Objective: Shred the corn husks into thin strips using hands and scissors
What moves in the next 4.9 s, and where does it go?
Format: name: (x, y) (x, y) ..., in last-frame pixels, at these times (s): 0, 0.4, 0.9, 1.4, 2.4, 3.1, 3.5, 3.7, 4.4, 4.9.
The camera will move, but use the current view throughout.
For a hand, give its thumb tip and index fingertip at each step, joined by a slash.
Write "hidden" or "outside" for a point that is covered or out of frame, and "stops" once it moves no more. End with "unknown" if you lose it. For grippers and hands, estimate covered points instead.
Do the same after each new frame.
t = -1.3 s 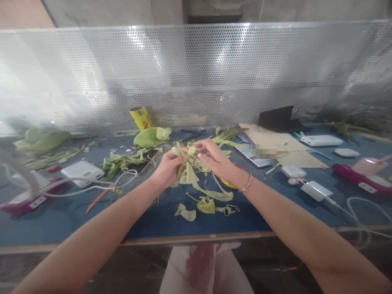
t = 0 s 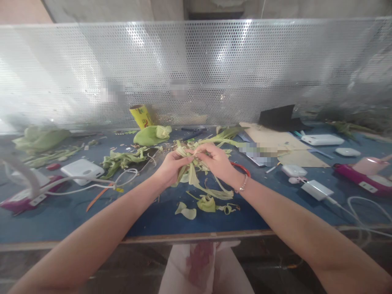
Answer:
left hand: (195, 158)/(195, 155) (195, 161)/(198, 156) (196, 159)/(196, 156) (194, 155)/(191, 152) (193, 158)/(192, 155) (197, 160)/(195, 156) (198, 159)/(195, 157) (197, 157)/(193, 156) (194, 155)/(187, 156) (196, 155)/(189, 157)
right hand: (196, 153)/(195, 156) (203, 151)/(194, 145) (199, 152)/(206, 159) (197, 155)/(204, 162) (195, 157)/(198, 150) (196, 153)/(200, 158) (196, 153)/(200, 157) (197, 151)/(200, 153) (195, 160)/(190, 155) (198, 157)/(199, 159)

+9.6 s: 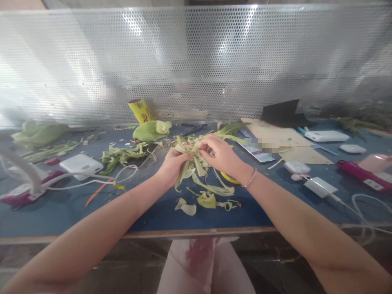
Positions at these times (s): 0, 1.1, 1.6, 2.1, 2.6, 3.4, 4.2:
left hand: (196, 154)/(195, 150) (197, 153)/(193, 151) (198, 157)/(195, 153) (201, 160)/(198, 156) (203, 161)/(199, 157) (202, 156)/(201, 154) (192, 148)/(190, 148)
right hand: (202, 151)/(200, 152) (198, 152)/(197, 157) (199, 153)/(197, 156) (203, 154)/(204, 159) (209, 147)/(205, 148) (201, 150)/(201, 153) (200, 152)/(203, 154)

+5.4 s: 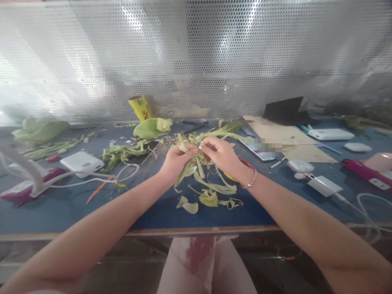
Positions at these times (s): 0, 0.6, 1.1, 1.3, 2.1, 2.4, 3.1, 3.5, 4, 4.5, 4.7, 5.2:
left hand: (200, 150)/(197, 151) (198, 148)/(195, 150) (195, 148)/(192, 151) (194, 147)/(191, 150) (196, 153)/(195, 153) (193, 149)/(189, 151) (190, 147)/(188, 152) (188, 147)/(189, 151) (192, 147)/(192, 150) (191, 147)/(191, 150) (191, 147)/(190, 151) (189, 144)/(186, 151)

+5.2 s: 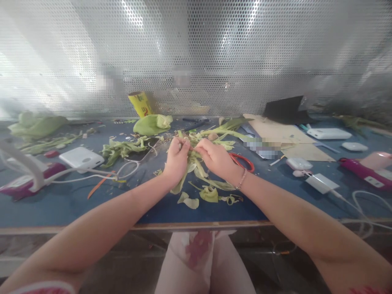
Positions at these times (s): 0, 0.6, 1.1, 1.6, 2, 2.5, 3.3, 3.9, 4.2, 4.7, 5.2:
left hand: (190, 141)/(187, 147) (190, 142)/(190, 144) (190, 145)/(187, 146) (193, 147)/(196, 149) (192, 151)/(197, 149) (194, 148)/(193, 147) (197, 147)/(194, 153) (199, 147)/(196, 152) (200, 150)/(198, 151) stops
right hand: (196, 149)/(198, 153) (200, 145)/(202, 146) (202, 145)/(204, 144) (200, 146)/(200, 146) (197, 149)/(193, 150) (205, 145)/(201, 145) (201, 151)/(203, 153) (199, 153)/(200, 156) (200, 153)/(202, 152) (205, 154)/(203, 154) (204, 151)/(199, 153)

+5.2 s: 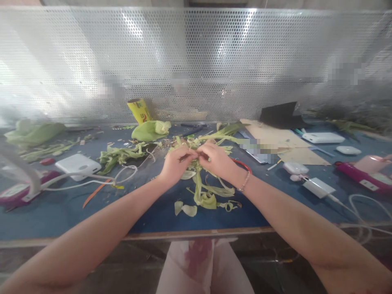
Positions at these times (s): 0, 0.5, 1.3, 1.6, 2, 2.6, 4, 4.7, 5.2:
bunch of pale green corn husk strips: (196, 165) (196, 165) (195, 162) (195, 161) (195, 160) (194, 159) (185, 159) stops
left hand: (196, 156)/(197, 159) (197, 157)/(200, 160) (192, 153)/(193, 155) (193, 155)/(193, 156) (191, 154)/(190, 155) (194, 153)/(188, 155) (186, 146)/(180, 150) (188, 147)/(182, 151) (183, 146)/(178, 149)
right hand: (202, 157)/(197, 158) (203, 157)/(201, 161) (201, 153)/(199, 156) (200, 154)/(202, 158) (201, 153)/(203, 158) (202, 153)/(206, 155) unknown

